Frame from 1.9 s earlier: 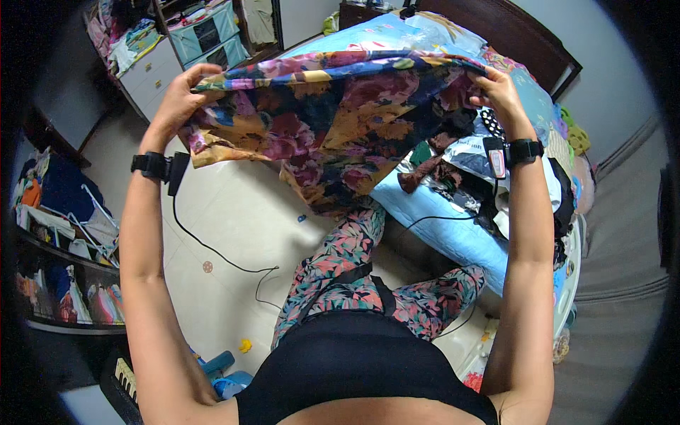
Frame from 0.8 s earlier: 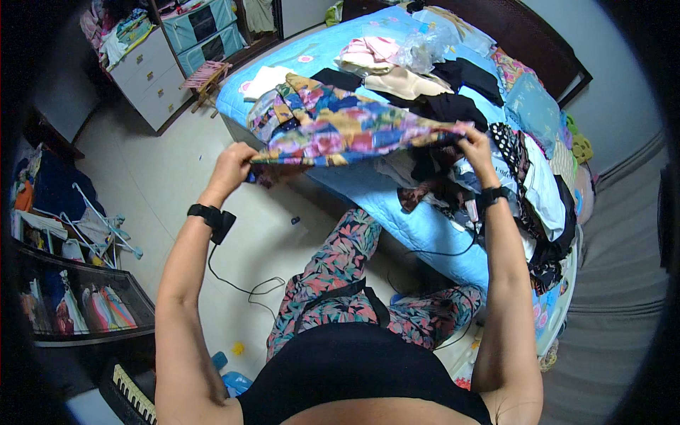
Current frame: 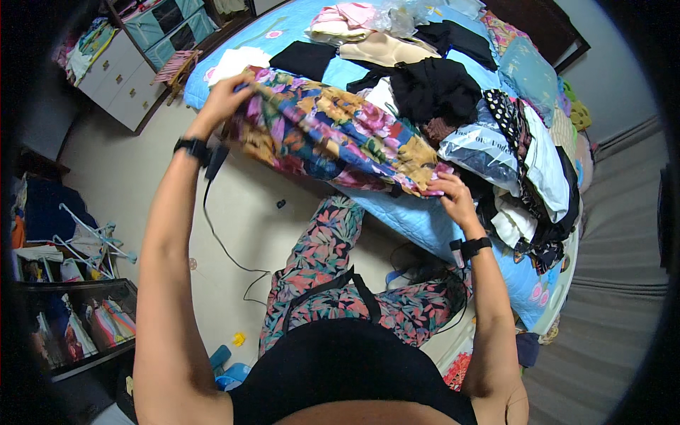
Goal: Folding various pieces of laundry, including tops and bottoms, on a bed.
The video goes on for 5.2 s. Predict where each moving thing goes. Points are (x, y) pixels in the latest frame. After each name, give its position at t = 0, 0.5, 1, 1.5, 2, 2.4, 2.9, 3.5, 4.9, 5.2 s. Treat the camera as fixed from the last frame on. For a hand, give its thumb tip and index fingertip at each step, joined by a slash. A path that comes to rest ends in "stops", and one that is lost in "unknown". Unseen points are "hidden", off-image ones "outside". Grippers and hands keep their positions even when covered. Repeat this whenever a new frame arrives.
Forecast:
multicolored floral garment: (331, 133) (340, 129) (331, 140) (326, 131) (324, 130) (324, 127) (353, 143) (344, 144) (322, 132) (320, 126)
left hand: (250, 91)/(250, 86) (339, 161)/(341, 135) (305, 130)/(297, 124) (271, 118)/(270, 121) (282, 98)/(286, 95) (271, 78)/(271, 68) (329, 143)/(331, 139) (282, 107)/(285, 106) (259, 111)/(245, 109) (268, 102)/(272, 99)
right hand: (444, 198)/(431, 187) (442, 208)/(428, 195) (431, 193)/(427, 183) (317, 151)/(327, 122) (310, 159)/(330, 134) (304, 147)/(324, 129) (318, 177)/(324, 157) (335, 126)/(346, 116) (337, 164)/(342, 138) (327, 157)/(338, 138)

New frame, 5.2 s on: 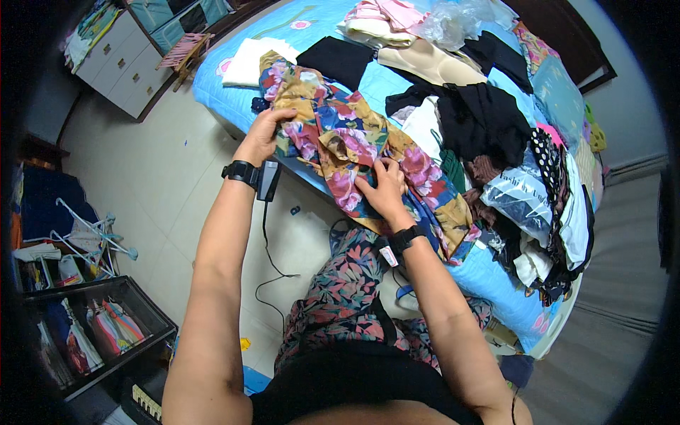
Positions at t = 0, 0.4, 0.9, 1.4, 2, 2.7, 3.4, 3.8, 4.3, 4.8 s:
multicolored floral garment: (356, 147) (370, 157) (395, 180) (399, 186) (400, 187) (392, 191) (372, 136) (346, 132) stops
left hand: (298, 113)/(302, 108) (310, 110)/(314, 104) (364, 201)/(378, 188) (402, 216)/(401, 185) (458, 217)/(459, 207) (353, 149)/(345, 135) (322, 78)/(320, 79) (276, 125)/(262, 112) (313, 145)/(312, 141) (418, 178)/(419, 149)
right hand: (359, 182)/(373, 160) (336, 160)/(344, 135) (440, 194)/(420, 186) (423, 213)/(422, 207) (454, 223)/(457, 219) (449, 233)/(452, 227) (452, 166)/(454, 160) (425, 149)/(438, 136) (363, 140)/(376, 130) (435, 159)/(462, 151)

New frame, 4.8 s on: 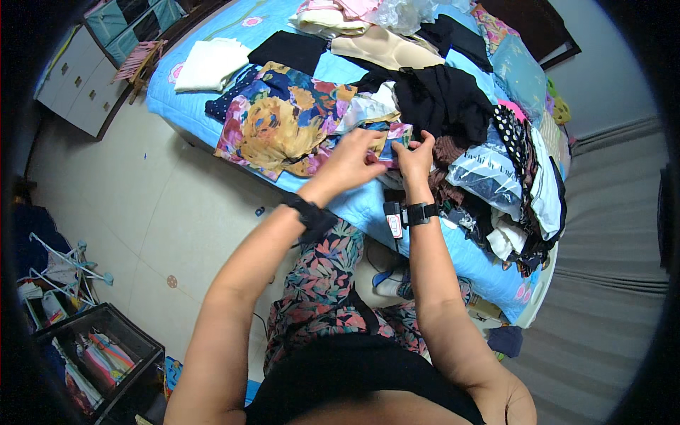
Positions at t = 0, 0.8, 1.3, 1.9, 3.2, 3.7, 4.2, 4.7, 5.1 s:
multicolored floral garment: (303, 122) (287, 117) (284, 116) (262, 109) (267, 136) (299, 45) (301, 53) stops
left hand: (378, 164)/(377, 135) (309, 113)/(300, 103) (311, 122)/(312, 106) (310, 105)/(304, 99) (258, 122)/(268, 121) (289, 48)/(286, 47) (313, 87)/(315, 77) unknown
right hand: (394, 143)/(422, 132) (333, 140)/(334, 146) (333, 133)/(332, 134) (312, 131)/(314, 112) (285, 115)/(285, 99) (339, 125)/(327, 127) (335, 129)/(327, 128) (406, 199)/(394, 190) (449, 245)/(439, 234)

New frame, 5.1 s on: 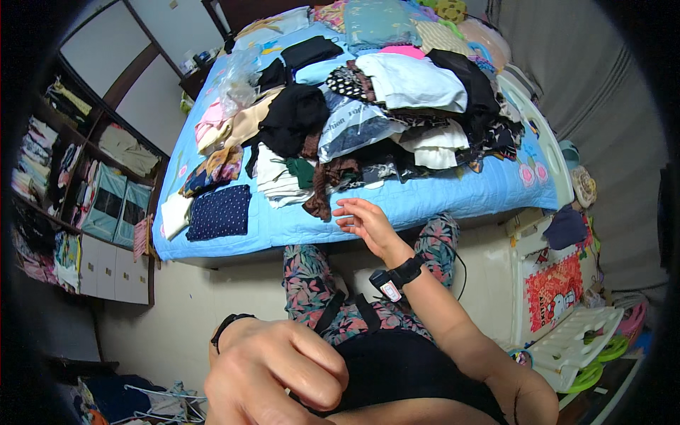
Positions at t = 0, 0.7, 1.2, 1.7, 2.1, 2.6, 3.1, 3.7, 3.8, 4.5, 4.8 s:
sheer black garment: (293, 118) (293, 118) (292, 116) (292, 221) (305, 238) (314, 199) (291, 193) (284, 211) (287, 214) (281, 245) (284, 233)
left hand: outside (343, 388)/(365, 373) (292, 122)/(289, 116) (301, 260)/(309, 257) (279, 256)/(269, 237) (233, 189)/(240, 181) (198, 183)/(203, 173) (185, 215)/(182, 205) (197, 213)/(192, 202) (233, 187)/(245, 186) (270, 212)/(272, 194)
right hand: (346, 204)/(337, 203) (371, 199)/(360, 198) (371, 196)/(362, 197) (310, 211)/(300, 220) (311, 229)/(306, 228) (374, 161)/(369, 147) (369, 110)/(365, 94) (332, 140)/(343, 131) (326, 145)/(335, 135) (268, 180)/(271, 177) (261, 167)/(258, 163)

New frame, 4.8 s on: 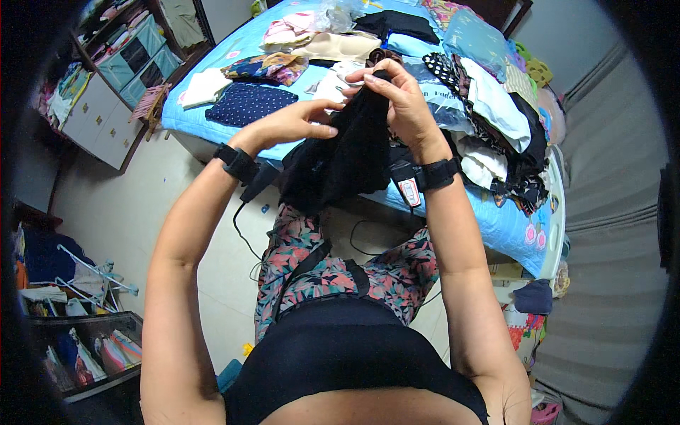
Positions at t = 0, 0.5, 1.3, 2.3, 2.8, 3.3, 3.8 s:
sheer black garment: (342, 151) (269, 130) (184, 159) (167, 162) (123, 179) (171, 189) (198, 166)
left hand: (336, 125)/(343, 112) (189, 60)/(198, 57) (89, 173)/(90, 172) (96, 177)/(93, 176) unknown
right hand: (372, 78)/(369, 74) (308, 87)/(313, 68) (204, 53)/(211, 46) (157, 59)/(162, 60) (74, 97)/(76, 91) (171, 84)/(176, 76) (205, 74)/(209, 76)

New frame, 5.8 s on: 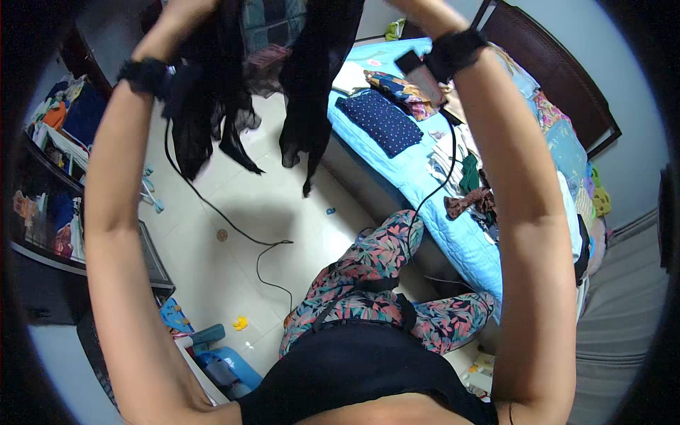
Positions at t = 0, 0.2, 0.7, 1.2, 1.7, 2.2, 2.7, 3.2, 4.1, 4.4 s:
sheer black garment: (266, 69) (295, 85) (328, 106) (331, 149) (331, 136) (348, 146) (382, 154) (390, 166) (393, 122) (386, 124)
left hand: outside (240, 33)/(256, 24) (284, 54)/(279, 54) (331, 51)/(324, 47) (353, 64)/(356, 52) (356, 85)/(354, 64) (342, 199)/(328, 179) (351, 191)/(347, 168) (302, 103)/(309, 101) (302, 86)/(311, 82)
right hand: outside (376, 25)/(370, 18) (364, 50)/(376, 41) (349, 52)/(356, 48) (366, 48)/(366, 45) (365, 67)/(364, 68) (415, 75)/(410, 68) (451, 94)/(439, 76) (519, 91)/(511, 81) (493, 80)/(487, 75)

